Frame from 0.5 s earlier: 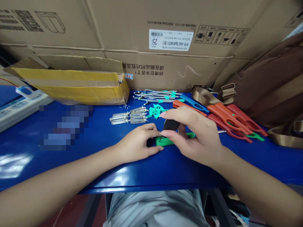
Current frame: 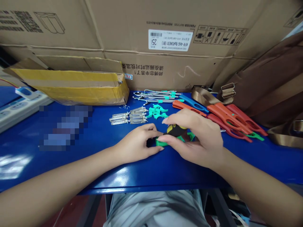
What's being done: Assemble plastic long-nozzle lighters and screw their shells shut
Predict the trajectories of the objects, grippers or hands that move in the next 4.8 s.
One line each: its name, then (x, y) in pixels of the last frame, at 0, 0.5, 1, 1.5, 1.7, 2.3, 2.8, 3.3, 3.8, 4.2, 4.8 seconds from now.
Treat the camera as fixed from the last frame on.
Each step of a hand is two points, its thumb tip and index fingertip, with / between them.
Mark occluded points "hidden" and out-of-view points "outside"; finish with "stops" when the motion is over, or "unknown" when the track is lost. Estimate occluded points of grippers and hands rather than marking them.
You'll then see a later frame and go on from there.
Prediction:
green long-nozzle lighter: (165, 143) (166, 142) (167, 141) (165, 136) (160, 128) (154, 84) (156, 84) (159, 92) (161, 90) (158, 91) (158, 91)
black and yellow screwdriver: hidden hidden (206, 90) (181, 122) (184, 127) (184, 127) (184, 127) (184, 127) (184, 127) (181, 128) (189, 126)
orange slotted lighter shell half: (188, 107) (188, 107) (188, 107) (188, 107) (191, 101) (188, 108) (186, 112) (186, 112) (188, 112) (193, 106) (220, 117)
orange lighter shell half: (189, 108) (189, 108) (189, 108) (189, 108) (192, 105) (188, 111) (186, 114) (186, 114) (188, 115) (193, 108) (219, 121)
left hand: (163, 148)/(165, 141) (162, 148)/(164, 142) (143, 150)/(155, 139) (153, 144)/(148, 144) (147, 137)/(138, 146) (142, 89)/(136, 102) (146, 88)/(145, 88) (151, 93)/(150, 88) (156, 95)/(156, 91) (170, 133)/(171, 127) (181, 128)/(180, 125)
right hand: (162, 137)/(161, 123) (163, 135)/(163, 124) (188, 100)/(193, 96) (180, 127)/(177, 126) (180, 105)/(180, 108) (159, 100)/(160, 96) (159, 104)/(159, 92) (162, 106)/(160, 98) (185, 114)/(185, 111) (188, 110)/(190, 110) (217, 130)/(217, 125)

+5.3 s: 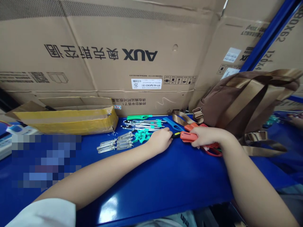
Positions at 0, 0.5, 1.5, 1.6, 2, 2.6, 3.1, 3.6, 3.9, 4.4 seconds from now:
black and yellow screwdriver: (174, 135) (172, 136) (168, 137) stops
orange slotted lighter shell half: (193, 136) (176, 135) (151, 156) (150, 156) (154, 170) (152, 175) (152, 166) stops
orange lighter shell half: (193, 140) (176, 139) (149, 149) (149, 149) (147, 153) stops
metal nozzle tube with wires: hidden hidden hidden hidden hidden (156, 130) (157, 129) (166, 117) (156, 132) (157, 147)
left hand: (171, 140)/(170, 140) (170, 146)/(171, 132) (139, 162)/(142, 151) (140, 162)/(142, 150) (140, 159)/(142, 152) (142, 184)/(144, 173) (145, 175)/(145, 167) (142, 156)/(140, 141) (140, 150)/(139, 142) (142, 155)/(142, 147)
right hand: (195, 147)/(194, 143) (174, 143)/(172, 141) (155, 146)/(154, 148) (155, 144)/(155, 148) (158, 161)/(160, 165) (166, 131)/(164, 130) (164, 129)/(164, 129) (172, 118)/(173, 118) (165, 128)/(168, 128) (161, 152)/(167, 149)

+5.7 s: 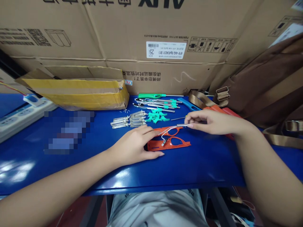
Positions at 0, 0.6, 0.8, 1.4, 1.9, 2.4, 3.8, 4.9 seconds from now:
orange slotted lighter shell half: (168, 144) (162, 142) (163, 141) (163, 142) (162, 141) stops
metal nozzle tube with wires: (187, 125) (186, 129) (184, 132) (185, 138) (185, 139) (185, 139) (183, 139) (182, 140)
left hand: (162, 154)/(161, 135) (156, 149)/(156, 132) (160, 146)/(161, 133) (159, 148)/(156, 144) (155, 144)/(159, 135) (155, 144)/(161, 132) stops
right hand: (188, 128)/(188, 128) (187, 133)/(191, 134) (186, 133)/(190, 136) (188, 140)/(191, 143) (187, 142)/(186, 140) (185, 143)/(185, 141) (181, 140)/(180, 141) (185, 140)/(181, 139)

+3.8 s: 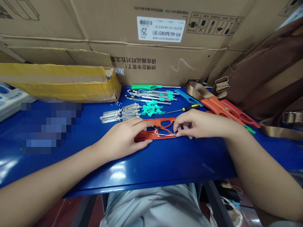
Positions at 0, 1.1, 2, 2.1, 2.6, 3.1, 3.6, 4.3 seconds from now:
right hand: (177, 134)/(176, 135) (181, 134)/(177, 133) (174, 136)/(170, 136) (174, 136)/(170, 136) (167, 138)/(161, 139) (164, 139)/(162, 140) (163, 136)/(162, 138) (176, 133)/(170, 136)

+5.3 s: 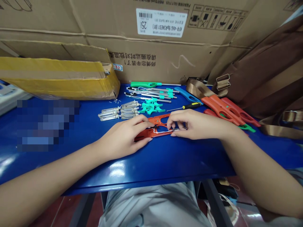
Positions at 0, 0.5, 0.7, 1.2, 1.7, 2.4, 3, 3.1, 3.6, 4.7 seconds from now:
metal nozzle tube with wires: (178, 129) (178, 129) (178, 129) (172, 131) (171, 132) (169, 131) stops
right hand: (175, 132)/(171, 131) (172, 130)/(177, 130) (173, 132)/(171, 131) (168, 135)/(164, 138) (169, 134)/(164, 138) (163, 133)/(163, 135) (162, 130)/(162, 131) (162, 130)/(162, 131) (164, 130)/(163, 134) (165, 129)/(165, 131)

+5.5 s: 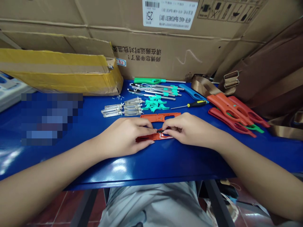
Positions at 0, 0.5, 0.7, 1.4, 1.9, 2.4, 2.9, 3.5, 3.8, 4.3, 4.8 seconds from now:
metal nozzle tube with wires: (171, 131) (171, 132) (173, 135) (172, 136) (172, 136) (172, 136) stops
left hand: (151, 140)/(157, 135) (152, 141)/(157, 134) (152, 141)/(157, 135) (157, 140)/(161, 137) (156, 140)/(161, 139) (156, 141)/(161, 140) (156, 143)/(160, 142) stops
right hand: (166, 132)/(165, 135) (166, 132)/(165, 134) (170, 134)/(169, 135) (172, 136)/(172, 140) (172, 136)/(173, 140) (173, 136)/(172, 141) (175, 136)/(172, 140) (174, 136)/(174, 140) (174, 137)/(172, 141) (170, 138)/(171, 141) (167, 140)/(170, 141)

